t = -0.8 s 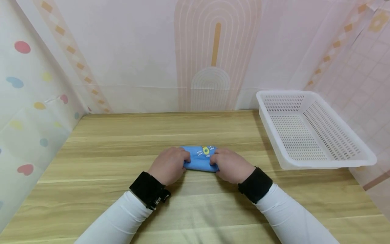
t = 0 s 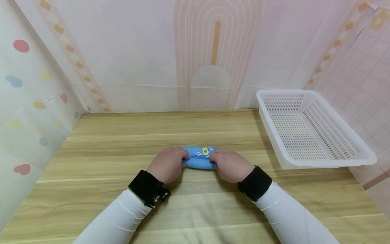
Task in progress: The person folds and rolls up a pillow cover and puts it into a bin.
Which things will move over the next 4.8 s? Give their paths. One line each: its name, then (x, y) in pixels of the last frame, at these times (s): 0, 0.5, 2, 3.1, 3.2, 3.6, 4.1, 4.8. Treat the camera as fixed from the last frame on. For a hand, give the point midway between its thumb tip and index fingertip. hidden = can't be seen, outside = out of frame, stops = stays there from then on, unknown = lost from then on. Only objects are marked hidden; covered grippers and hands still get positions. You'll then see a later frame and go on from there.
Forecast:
left hand: (178, 162) (178, 160) (176, 162) (178, 163) (178, 163) (178, 162) (178, 159) (177, 154)

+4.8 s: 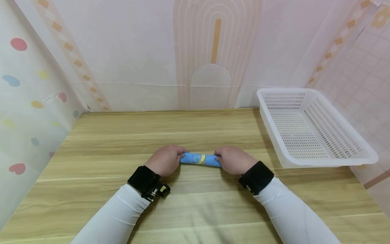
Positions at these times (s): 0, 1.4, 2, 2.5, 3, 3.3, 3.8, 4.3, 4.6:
blue patterned pillow cover: (200, 159) (199, 159) (199, 159) (199, 159) (199, 159) (199, 158) (200, 159) (209, 152) (223, 135)
left hand: (177, 153) (176, 161) (177, 162) (176, 162) (176, 161) (177, 161) (175, 145) (164, 135) (161, 134)
right hand: (206, 159) (206, 160) (201, 160) (194, 160) (187, 160) (187, 160) (187, 159) (196, 154) (208, 140)

